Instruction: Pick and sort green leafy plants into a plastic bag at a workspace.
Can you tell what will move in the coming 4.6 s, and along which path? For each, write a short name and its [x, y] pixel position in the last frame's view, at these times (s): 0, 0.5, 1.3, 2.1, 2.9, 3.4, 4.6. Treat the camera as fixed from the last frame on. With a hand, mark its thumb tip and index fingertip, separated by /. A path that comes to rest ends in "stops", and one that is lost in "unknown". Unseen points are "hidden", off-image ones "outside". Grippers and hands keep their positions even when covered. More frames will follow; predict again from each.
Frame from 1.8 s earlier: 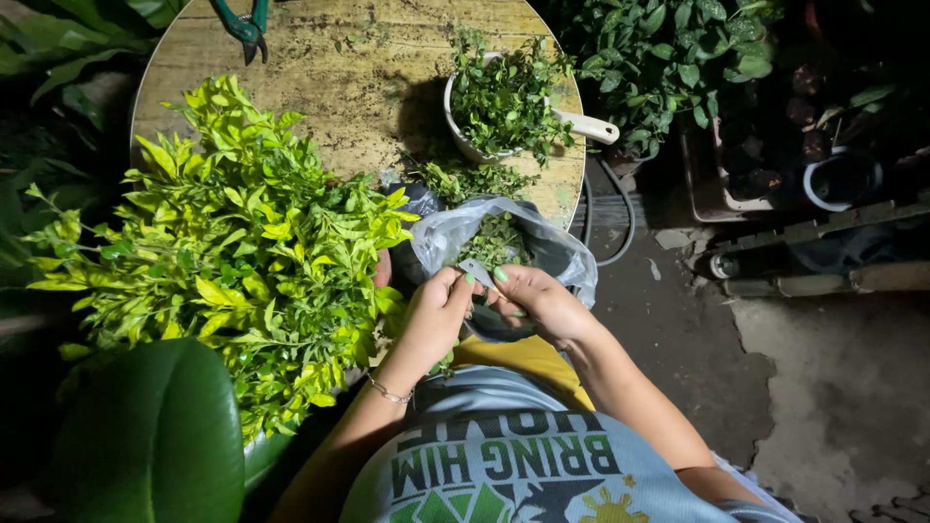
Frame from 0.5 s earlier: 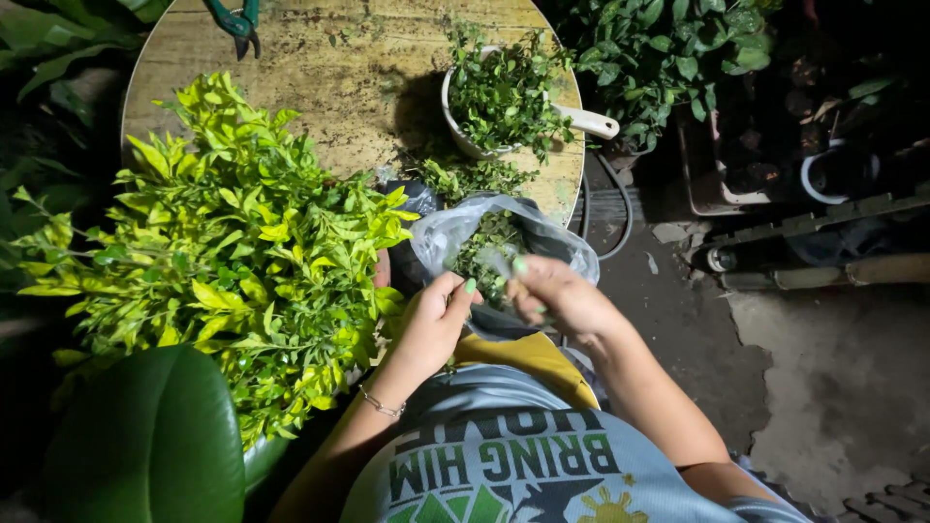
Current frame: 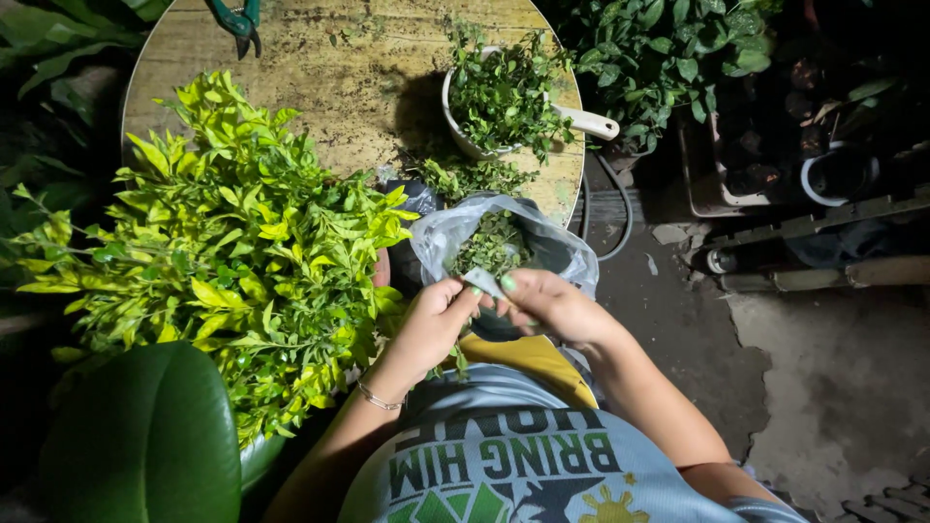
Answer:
small knife with yellow-brown handle: [494, 288] [501, 282] [519, 263] [522, 266] [500, 273] [498, 280] [527, 262]
left hand: [478, 292]/[484, 306] [470, 287]/[479, 305] [473, 285]/[469, 304] [482, 292]/[489, 308] [476, 291]/[475, 296] [473, 295]/[464, 293] [477, 288]/[469, 285]
right hand: [509, 282]/[504, 310] [515, 279]/[513, 305] [528, 261]/[524, 286] [531, 265]/[528, 292] [511, 274]/[505, 296] [509, 277]/[505, 301] [507, 276]/[499, 263]

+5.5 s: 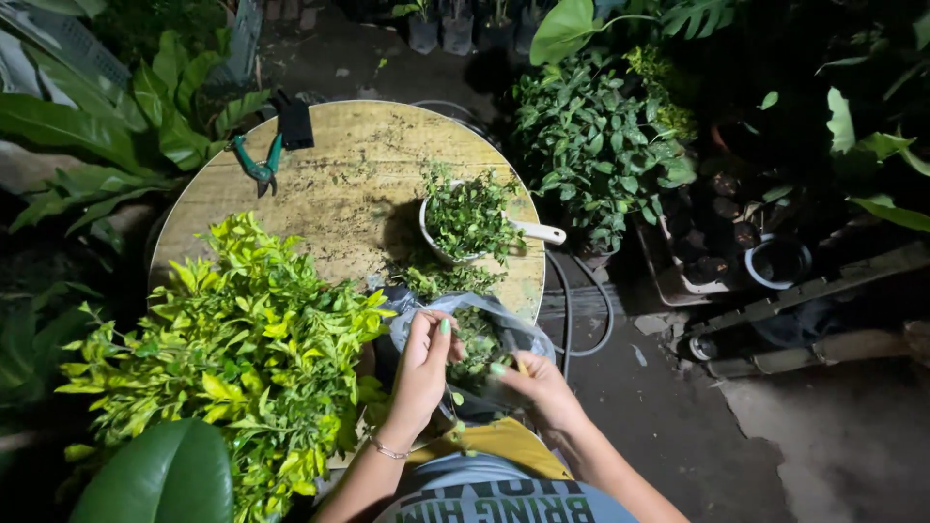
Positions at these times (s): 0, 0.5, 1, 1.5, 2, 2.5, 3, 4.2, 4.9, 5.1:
small knife with yellow-brown handle: [520, 363] [612, 250] [510, 198] [508, 168] [510, 188] [524, 218] [539, 251] [497, 300] [515, 284] [518, 278]
translucent plastic bag of leaves: [474, 346] [474, 346] [488, 367] [493, 370] [485, 350] [476, 313] [477, 312] [464, 298] stops
left hand: [446, 325]/[451, 327] [446, 291]/[453, 276] [475, 302]/[474, 302] [474, 326]/[474, 334] [455, 289]/[455, 297] [441, 250]/[444, 257] [487, 270]/[475, 263] [452, 300]/[459, 291] [456, 283]/[450, 279] [456, 279]/[447, 275]
right hand: [500, 371]/[499, 373] [601, 265]/[600, 252] [517, 202]/[526, 202] [518, 176]/[537, 169] [527, 200]/[531, 186] [501, 218]/[504, 212] [529, 265]/[546, 278] [474, 305]/[474, 301] [488, 288]/[489, 281] [490, 282]/[492, 275]

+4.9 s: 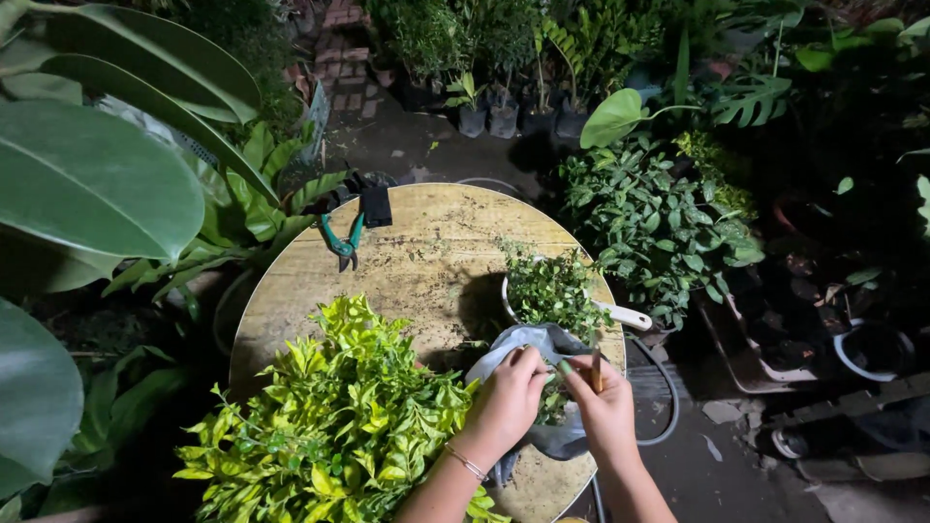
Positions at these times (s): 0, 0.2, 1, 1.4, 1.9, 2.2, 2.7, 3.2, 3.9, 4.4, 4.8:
small knife with yellow-brown handle: [596, 369] [600, 363] [583, 388] [590, 363] [583, 363] [583, 360] [621, 348] [593, 358] [592, 357] [577, 353] [548, 360]
short leafy stem: [552, 370] [553, 368] [540, 370] [541, 371] [542, 368] [548, 363] [532, 351] [552, 361] [554, 359] [541, 357] [543, 364]
left hand: [545, 375]/[539, 371] [547, 372]/[538, 368] [527, 372]/[533, 363] [539, 380]/[540, 363] [547, 378]/[543, 352] [542, 364]/[542, 359] [519, 342]/[519, 339] [539, 360]/[536, 355] [549, 367]/[547, 364] [530, 352]/[529, 347] [538, 354]/[534, 353]
right hand: [567, 372]/[566, 364] [570, 367]/[570, 359] [560, 395]/[556, 381] [557, 379]/[554, 359] [557, 371]/[552, 371] [558, 365]/[555, 366] [588, 353]/[588, 355] [567, 361]/[562, 353] [567, 358]/[568, 361] [584, 364]/[572, 371] [555, 364]/[545, 379]

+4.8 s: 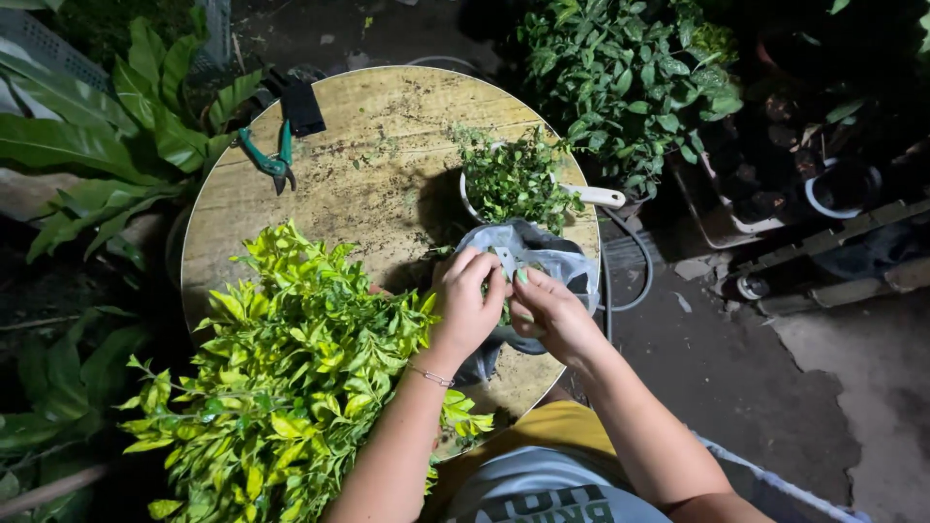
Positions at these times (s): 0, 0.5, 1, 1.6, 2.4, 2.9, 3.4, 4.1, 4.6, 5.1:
small knife with yellow-brown handle: [514, 273] [539, 260] [517, 276] [518, 281] [551, 261] [518, 276] [530, 278] [526, 274] [543, 260] [520, 274]
short leafy stem: [507, 279] [510, 264] [514, 269] [509, 267] [505, 267] [503, 264] [505, 271] [502, 269] [505, 267] [508, 260]
left hand: [501, 270]/[497, 269] [498, 271]/[493, 271] [502, 272]/[492, 278] [497, 273]/[492, 276] [495, 272]/[486, 279] [501, 276]/[491, 282] [498, 278]/[491, 285] [499, 272]/[497, 288] [504, 277]/[495, 288] [504, 274]/[494, 280]
right hand: [522, 276]/[513, 294] [549, 262]/[539, 278] [524, 279]/[519, 297] [526, 283]/[522, 303] [563, 257]/[558, 278] [528, 279]/[524, 297] [539, 284]/[534, 305] [538, 278]/[533, 299] [554, 263]/[544, 282] [530, 280]/[526, 298]

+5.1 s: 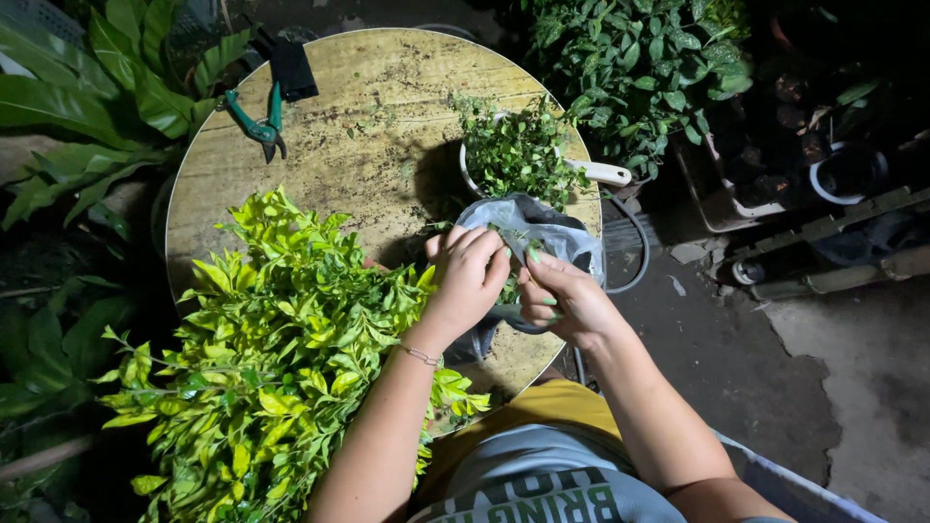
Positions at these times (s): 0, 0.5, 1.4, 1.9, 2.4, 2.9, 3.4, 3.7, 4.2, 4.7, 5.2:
small knife with yellow-brown handle: [523, 253] [549, 243] [531, 254] [551, 239] [521, 259] [588, 246] [588, 247] [620, 230] hidden hidden hidden
translucent plastic bag of leaves: [525, 259] [525, 259] [525, 259] [525, 259] [525, 259] [525, 259] [525, 259] [525, 259] [529, 266] [523, 256] [537, 299]
short leafy stem: [511, 238] [512, 244] [508, 244] [515, 241] [512, 244] [481, 220] [485, 226] hidden hidden hidden hidden
left hand: [507, 253]/[497, 258] [510, 257]/[500, 262] [504, 252]/[494, 253] [507, 254]/[501, 257] [506, 258]/[497, 258] [490, 231]/[491, 237] [493, 236]/[499, 233] [502, 242]/[500, 233] [480, 250]/[481, 233] [477, 276]/[466, 216] [472, 323]/[493, 296]
right hand: [534, 259]/[528, 278] [560, 243]/[550, 265] [542, 256]/[536, 279] [561, 240]/[552, 257] [530, 259]/[526, 279] [552, 257]/[553, 256] [551, 258]/[550, 256] [607, 238]/[608, 230] [603, 120]/[620, 127] [545, 150]/[544, 148] [593, 205]/[601, 204]

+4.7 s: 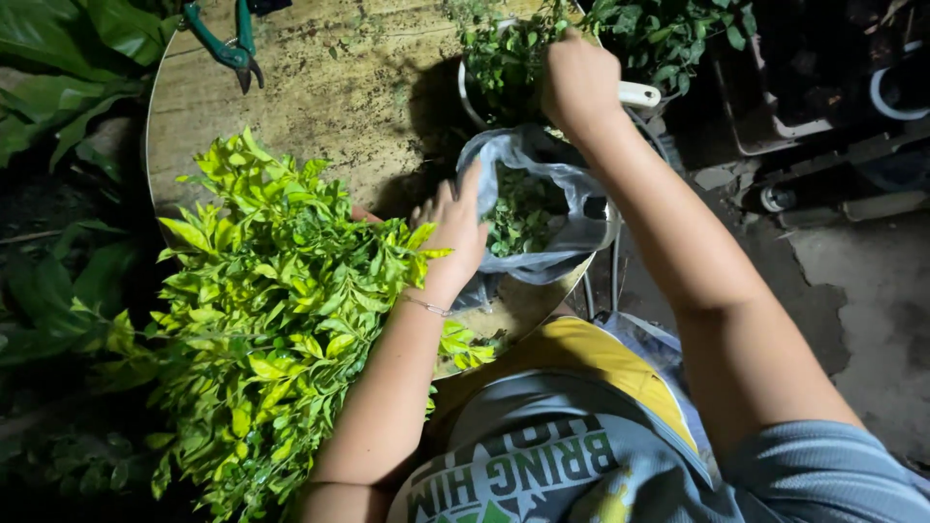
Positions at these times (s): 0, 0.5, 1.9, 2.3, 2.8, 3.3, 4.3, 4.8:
small knife with yellow-brown handle: hidden hidden [523, 137] [553, 129] [534, 100] [536, 95] [539, 88] [523, 79]
translucent plastic bag of leaves: [532, 203] [547, 250] [534, 253] [518, 220] [493, 231] stops
loose bunch of green cuttings: hidden [486, 172] [476, 137] [481, 122] [475, 99] [488, 125] [513, 111] [501, 110]
left hand: [481, 224]/[469, 155] [476, 272]/[500, 244] [506, 254]/[478, 201] [499, 220]/[457, 163] [521, 176]/[481, 120] [619, 89]/[596, 59] [478, 99]/[467, 81] [486, 122]/[474, 104]
right hand: [563, 75]/[562, 72] [614, 141]/[624, 139] [519, 158]/[509, 140] [538, 150]/[529, 129] [515, 129]/[525, 99] [602, 41]/[572, 0] [533, 110]/[533, 95] [515, 95]/[507, 76]

